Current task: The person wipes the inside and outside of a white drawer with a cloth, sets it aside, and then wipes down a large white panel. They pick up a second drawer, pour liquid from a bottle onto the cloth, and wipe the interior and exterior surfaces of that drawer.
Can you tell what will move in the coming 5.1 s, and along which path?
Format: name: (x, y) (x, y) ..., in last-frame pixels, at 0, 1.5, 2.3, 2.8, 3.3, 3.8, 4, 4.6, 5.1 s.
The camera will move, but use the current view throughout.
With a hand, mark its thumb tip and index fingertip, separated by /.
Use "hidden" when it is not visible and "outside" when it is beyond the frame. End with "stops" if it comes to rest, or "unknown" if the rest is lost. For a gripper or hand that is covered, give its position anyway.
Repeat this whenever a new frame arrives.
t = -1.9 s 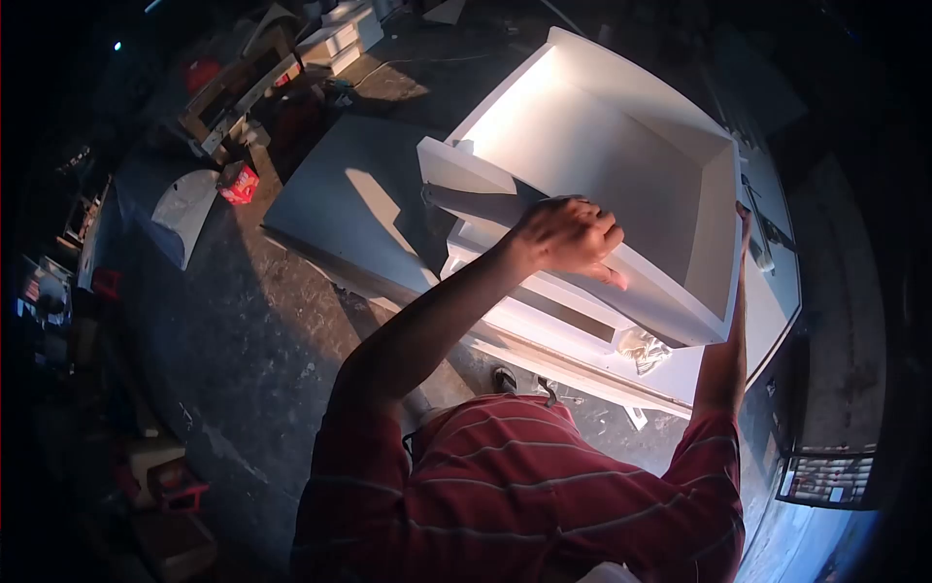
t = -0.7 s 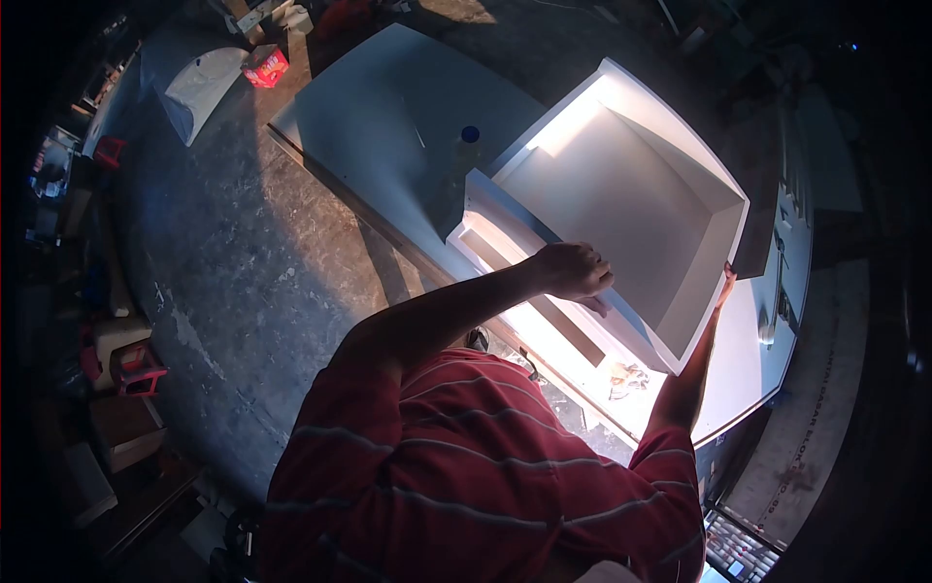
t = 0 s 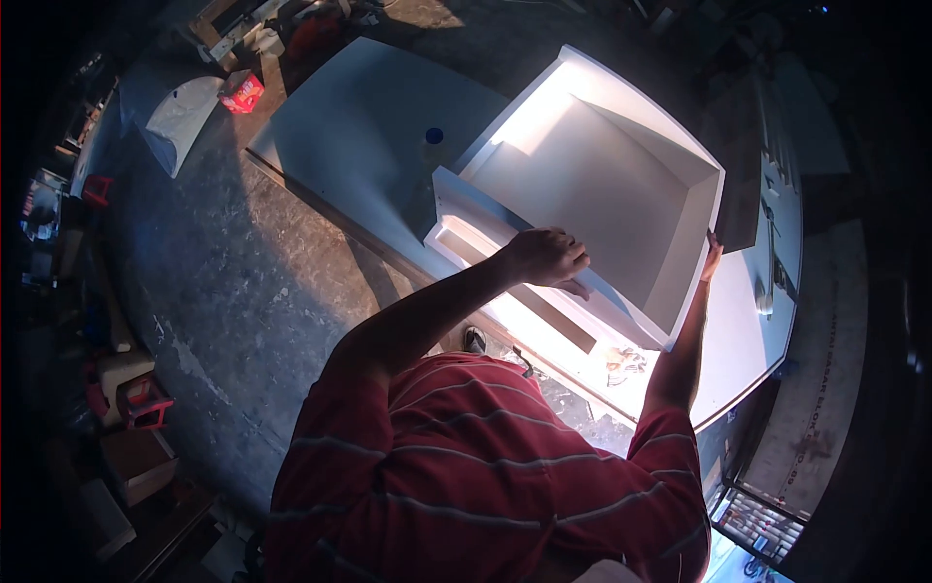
large white drawer with front panel: (590, 201) (599, 183) stops
white striped cloth: (625, 364) (625, 364) (754, 323) (662, 196) (648, 196) (617, 210) (621, 192) (291, 188) (309, 109)
left hand: (583, 290)/(572, 254) (525, 261)/(511, 211) (380, 275)/(377, 274) (324, 324)/(321, 323) (307, 390)/(306, 393) (294, 374)/(296, 374) (296, 390)/(298, 391) (279, 184)/(309, 179) (318, 107)/(327, 111)
right hand: (721, 241)/(709, 237) (702, 296)/(683, 289) (764, 326)/(763, 316) (665, 180)/(669, 174) (648, 181)/(657, 177) (630, 167)/(639, 176) (645, 160)/(651, 164) (295, 203)/(302, 176) (303, 126)/(315, 100)

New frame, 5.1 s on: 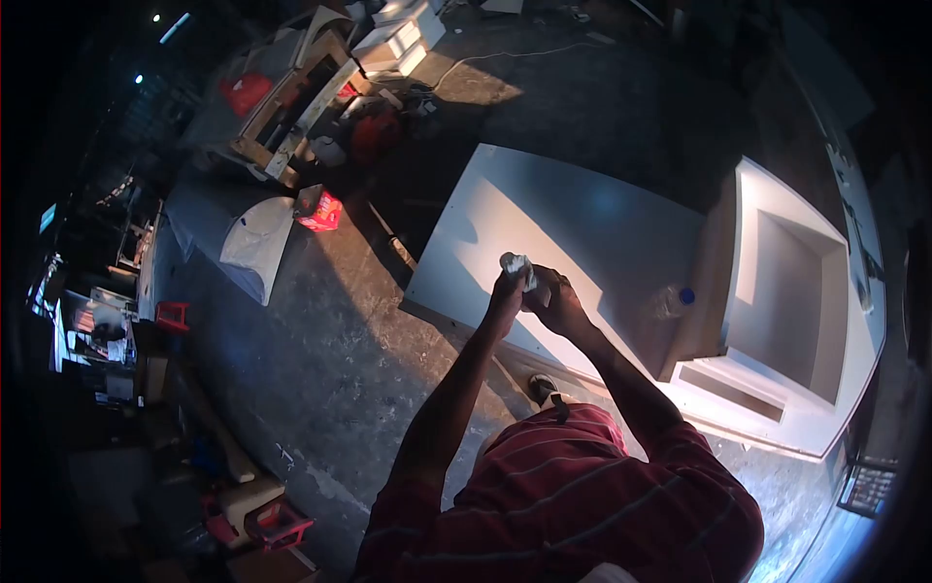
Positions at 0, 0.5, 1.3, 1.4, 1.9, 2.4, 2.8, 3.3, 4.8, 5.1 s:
white striped cloth: (520, 273) (451, 258) (375, 236) (370, 229) (377, 182) (428, 115) (438, 54) (419, 16) (390, 22) (403, 10)
left hand: (523, 265)/(530, 265) (478, 264)/(484, 261) (405, 253)/(414, 260) (393, 243)/(406, 243) (392, 182)/(404, 184) (438, 128)/(443, 131) (455, 81)/(455, 88) (430, 31)/(433, 30) (389, 34)/(391, 37) (406, 21)/(407, 23)
right hand: (525, 297)/(531, 263) (463, 289)/(471, 258) (388, 267)/(402, 243) (379, 262)/(395, 235) (456, 243)/(481, 250) (594, 206)/(600, 209) (446, 67)/(455, 72) (486, 37)/(488, 47) (406, 19)/(401, 20) (404, 34)/(396, 36)

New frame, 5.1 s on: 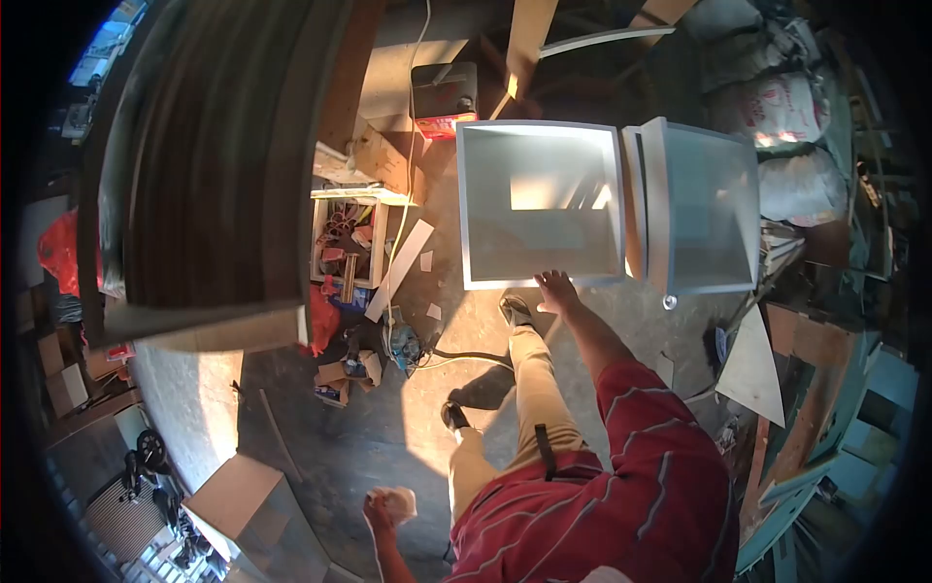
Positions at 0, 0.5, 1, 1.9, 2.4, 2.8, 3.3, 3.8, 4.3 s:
white striped cloth: (395, 506) (436, 500) (440, 509) (369, 562) (359, 568) (297, 557) (198, 516) (172, 497) (150, 487)
shallow white drawer: (539, 204) (539, 201) (568, 125) (497, 369) (278, 421) (201, 428) (187, 410) (138, 387) (109, 398)
left hand: (378, 489)/(379, 486) (424, 481)/(425, 481) (425, 498)/(428, 498) (357, 560)/(357, 557) (346, 567)/(351, 566) (286, 557)/(290, 554) (194, 516)/(194, 515) (169, 497)/(170, 496) (146, 488)/(148, 487)
right hand: (541, 301)/(539, 273) (538, 284)/(539, 278) (544, 123)/(550, 109) (440, 439)/(460, 409) (236, 474)/(240, 454) (173, 481)/(175, 465) (156, 448)/(162, 437) (120, 421)/(123, 412) (95, 424)/(98, 416)

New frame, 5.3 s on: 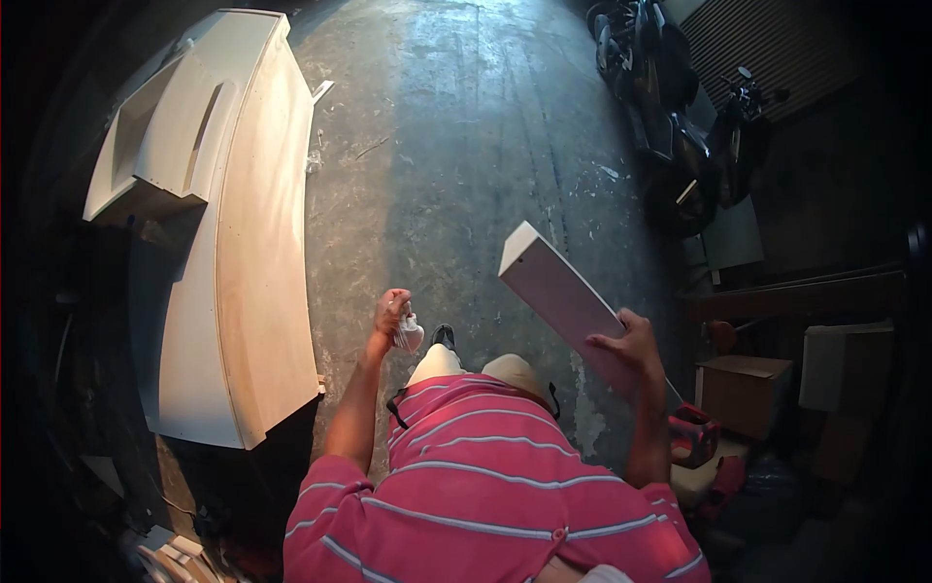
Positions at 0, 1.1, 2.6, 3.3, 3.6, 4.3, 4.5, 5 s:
white striped cloth: (408, 331) (470, 358) (220, 375) (244, 393) (237, 365) (293, 133) (315, 92) (302, 52)
shallow white drawer: (575, 309) (434, 258) (159, 342) (166, 346) stops
left hand: (405, 289)/(407, 291) (420, 359)/(437, 343) (204, 400)/(205, 395) (227, 420)/(232, 412) (225, 390)/(223, 380) (276, 142)/(285, 141) (298, 93)/(306, 96) (308, 53)/(297, 55)
right hand: (587, 336)/(614, 327) (471, 314)/(452, 295) (203, 354)/(193, 349) (209, 360)/(203, 358) (195, 364)/(192, 356) (292, 125)/(283, 121) (313, 81)/(322, 89) (300, 39)/(303, 53)

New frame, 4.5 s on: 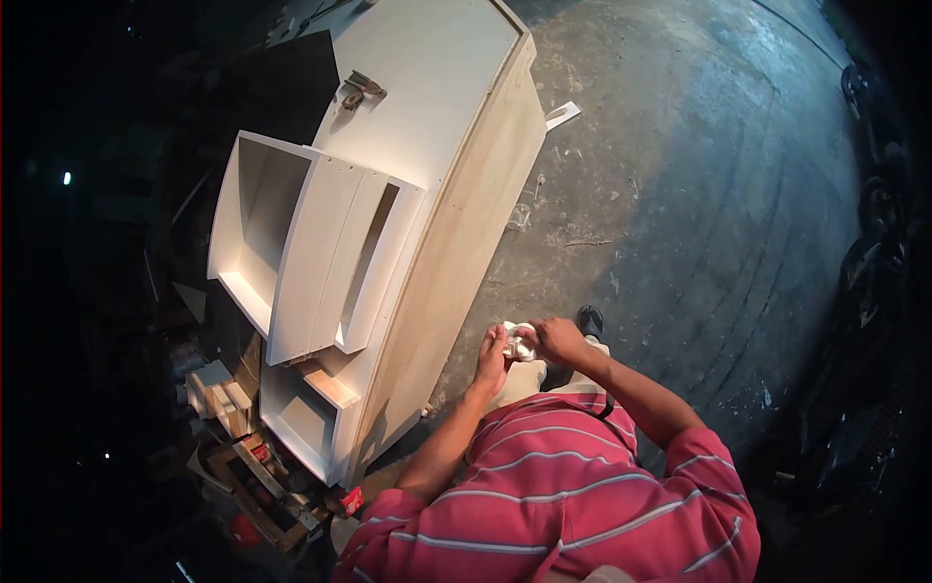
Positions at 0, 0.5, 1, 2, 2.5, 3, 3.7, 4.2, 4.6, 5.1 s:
large white drawer with front panel: (284, 240) (284, 240) (284, 240) (260, 219) (259, 243) (267, 239) (287, 232) stops
white striped cloth: (518, 341) (527, 237) (476, 377) (351, 338) (331, 358) (311, 378) (368, 391) (371, 449) (323, 445) (338, 431)
crumpled beige rag: hidden hidden hidden (302, 281) (344, 216) (303, 369) (333, 364) stops
left hand: (497, 324)/(508, 322) (536, 246)/(520, 225) (468, 375)/(455, 365) (336, 316)/(321, 307) (319, 175)/(313, 171) (305, 376)/(294, 369) (336, 377)/(336, 384) (351, 463)/(355, 453) (315, 461)/(315, 450) (333, 444)/(353, 456)
right hand: (521, 331)/(532, 328) (530, 224)/(529, 238) (314, 271)/(280, 255) (225, 256)/(220, 240) (223, 276)/(217, 256) (235, 278)/(227, 254) (293, 285)/(284, 262) (270, 338)/(256, 315) (335, 446)/(325, 439) (340, 432)/(325, 422)

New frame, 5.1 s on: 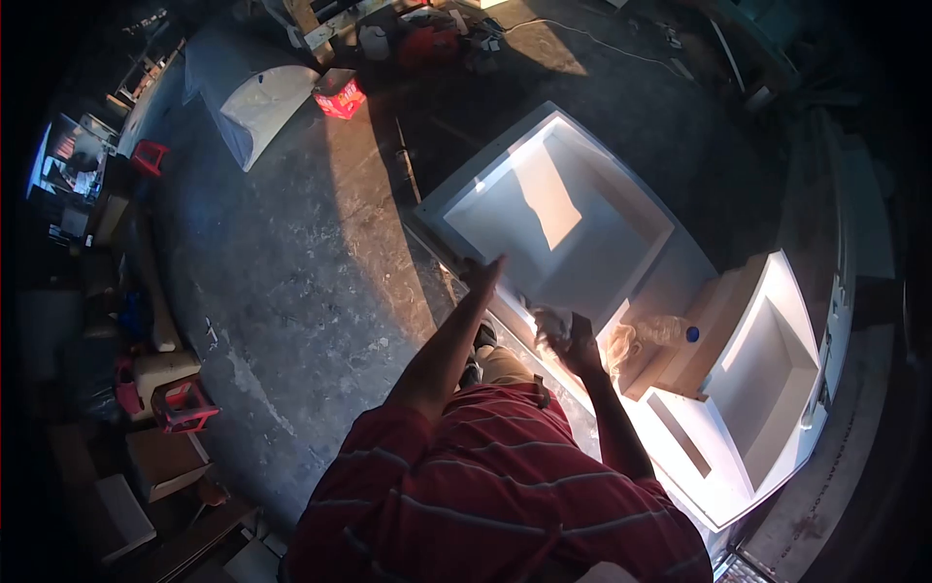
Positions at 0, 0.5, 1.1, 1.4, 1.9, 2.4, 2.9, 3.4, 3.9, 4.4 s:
white striped cloth: (550, 329) (494, 244) (544, 146) (601, 174) (545, 97) (547, 122) (553, 145) (533, 166) (513, 211) (481, 235)
shallow white drawer: (550, 219) (529, 199) (502, 143) (496, 118) (501, 126) (497, 125) (511, 135) (498, 145) (502, 149) (507, 142)
left hand: (503, 252)/(464, 255) (472, 174)/(430, 165) (501, 51)/(493, 53) (545, 34)/(525, 3) (563, 51)/(554, 19) (564, 49)/(549, 15) (592, 63)/(584, 34) (592, 65)/(578, 20) (611, 70)/(595, 33) (573, 98)/(565, 35)
right hand: (551, 335)/(568, 311) (499, 266)/(513, 247) (562, 146)/(540, 153) (596, 182)/(606, 178) (556, 90)/(563, 88) (560, 121)/(562, 113) (568, 152)/(576, 140) (545, 175)/(548, 165) (527, 206)/(527, 192) (489, 244)/(482, 234)

